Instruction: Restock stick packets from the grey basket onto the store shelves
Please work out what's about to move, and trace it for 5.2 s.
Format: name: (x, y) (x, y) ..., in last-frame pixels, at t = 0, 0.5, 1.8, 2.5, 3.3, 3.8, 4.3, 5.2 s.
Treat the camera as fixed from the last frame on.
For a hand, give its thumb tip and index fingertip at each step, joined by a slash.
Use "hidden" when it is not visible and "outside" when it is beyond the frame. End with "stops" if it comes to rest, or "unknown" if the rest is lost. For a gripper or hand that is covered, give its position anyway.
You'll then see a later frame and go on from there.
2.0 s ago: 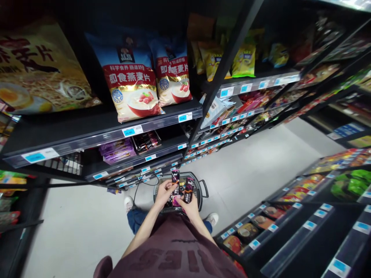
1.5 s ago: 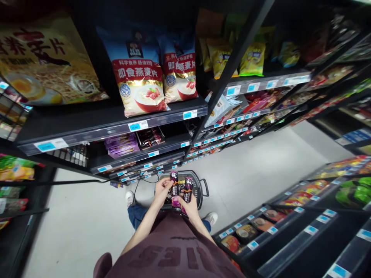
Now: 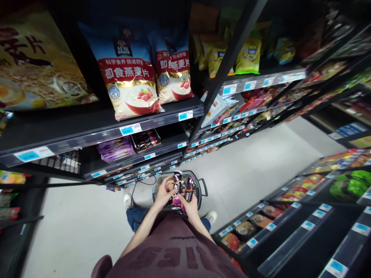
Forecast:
black and purple stick packet: (177, 189) (177, 189) (184, 186) (182, 186) (157, 172) (166, 173) (169, 185) (169, 191)
black and purple stick packet: (188, 192) (189, 192) (198, 187) (197, 191) (195, 190) (194, 191) (193, 192) (193, 196)
left hand: (178, 189)/(173, 177) (178, 191)/(172, 179) (181, 198)/(184, 183) (177, 191)/(180, 182) (165, 174)/(161, 174) (173, 174)/(171, 175) (168, 181)/(165, 176) (171, 196)/(181, 190)
right hand: (179, 194)/(183, 193) (180, 194)/(183, 193) (188, 185)/(192, 190) (188, 187)/(192, 188) (186, 188)/(190, 187) unknown

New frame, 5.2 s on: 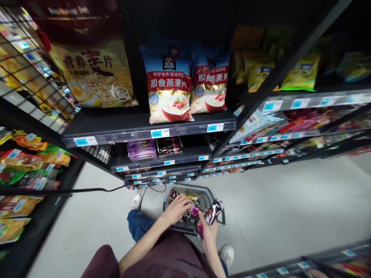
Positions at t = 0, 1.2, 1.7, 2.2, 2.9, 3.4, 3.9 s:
black and purple stick packet: (210, 216) hidden hidden (202, 213) (190, 195) (188, 199) (188, 194)
left hand: (185, 208)/(197, 205) (178, 146)/(178, 140) (173, 143)/(170, 140) (191, 196)/(193, 193) (177, 189)/(174, 188) (186, 194)/(185, 184) (185, 195)/(184, 187)

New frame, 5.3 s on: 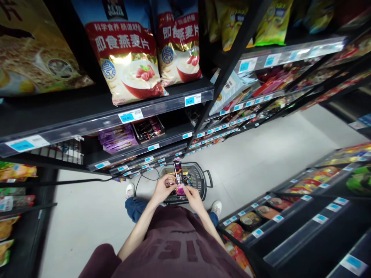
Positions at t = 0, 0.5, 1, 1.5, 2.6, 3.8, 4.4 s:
black and purple stick packet: (179, 177) (179, 178) (179, 178) (178, 181) (172, 180) (152, 131) (150, 131)
left hand: (178, 186)/(175, 179) (177, 185)/(175, 180) (179, 185)/(177, 181) (178, 185)/(176, 179) (173, 180)/(171, 174) (154, 127)/(152, 123) (157, 132)/(154, 128)
right hand: (183, 187)/(179, 193) (184, 187)/(178, 190) (179, 190)/(183, 188) (180, 191)/(182, 185) (176, 193)/(178, 187) unknown

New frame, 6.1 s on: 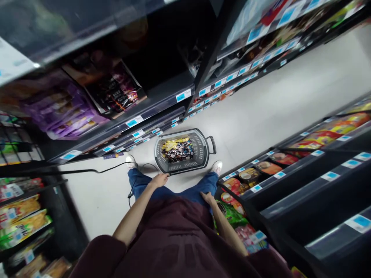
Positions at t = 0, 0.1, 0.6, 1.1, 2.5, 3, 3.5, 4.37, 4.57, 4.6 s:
black and pale pink stick packet: hidden hidden hidden hidden hidden hidden hidden (196, 162) (191, 155) (189, 154)
left hand: (170, 180)/(169, 176) (173, 178)/(172, 175) (174, 178)/(172, 176) (175, 166)/(174, 165) (173, 153)/(171, 152) (170, 154)/(169, 152) unknown

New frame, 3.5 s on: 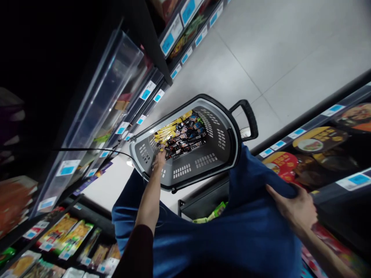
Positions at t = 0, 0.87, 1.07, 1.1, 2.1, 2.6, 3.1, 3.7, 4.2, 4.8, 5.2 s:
right hand: (268, 182)/(290, 184) outside unknown

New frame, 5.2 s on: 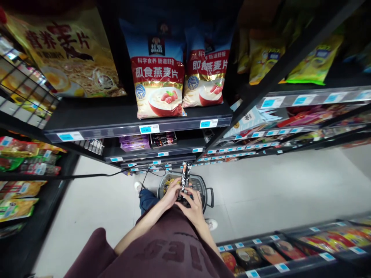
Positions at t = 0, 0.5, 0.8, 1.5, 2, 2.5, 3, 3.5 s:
black and pale pink stick packet: (185, 178) (183, 178) (186, 181) (195, 192) (195, 187) (192, 185) stops
left hand: (184, 187)/(185, 180) (181, 185)/(184, 179) (182, 184)/(186, 179) (188, 190)/(189, 188) (185, 184)/(180, 184) (182, 183)/(182, 179) (181, 182)/(183, 175) (179, 179)/(183, 174)
right hand: (179, 201)/(180, 193) (183, 198)/(179, 194) (180, 199)/(180, 195) (195, 192)/(193, 198) (196, 188)/(193, 193) (196, 188)/(192, 190) (202, 187)/(192, 192) (206, 187)/(194, 191)

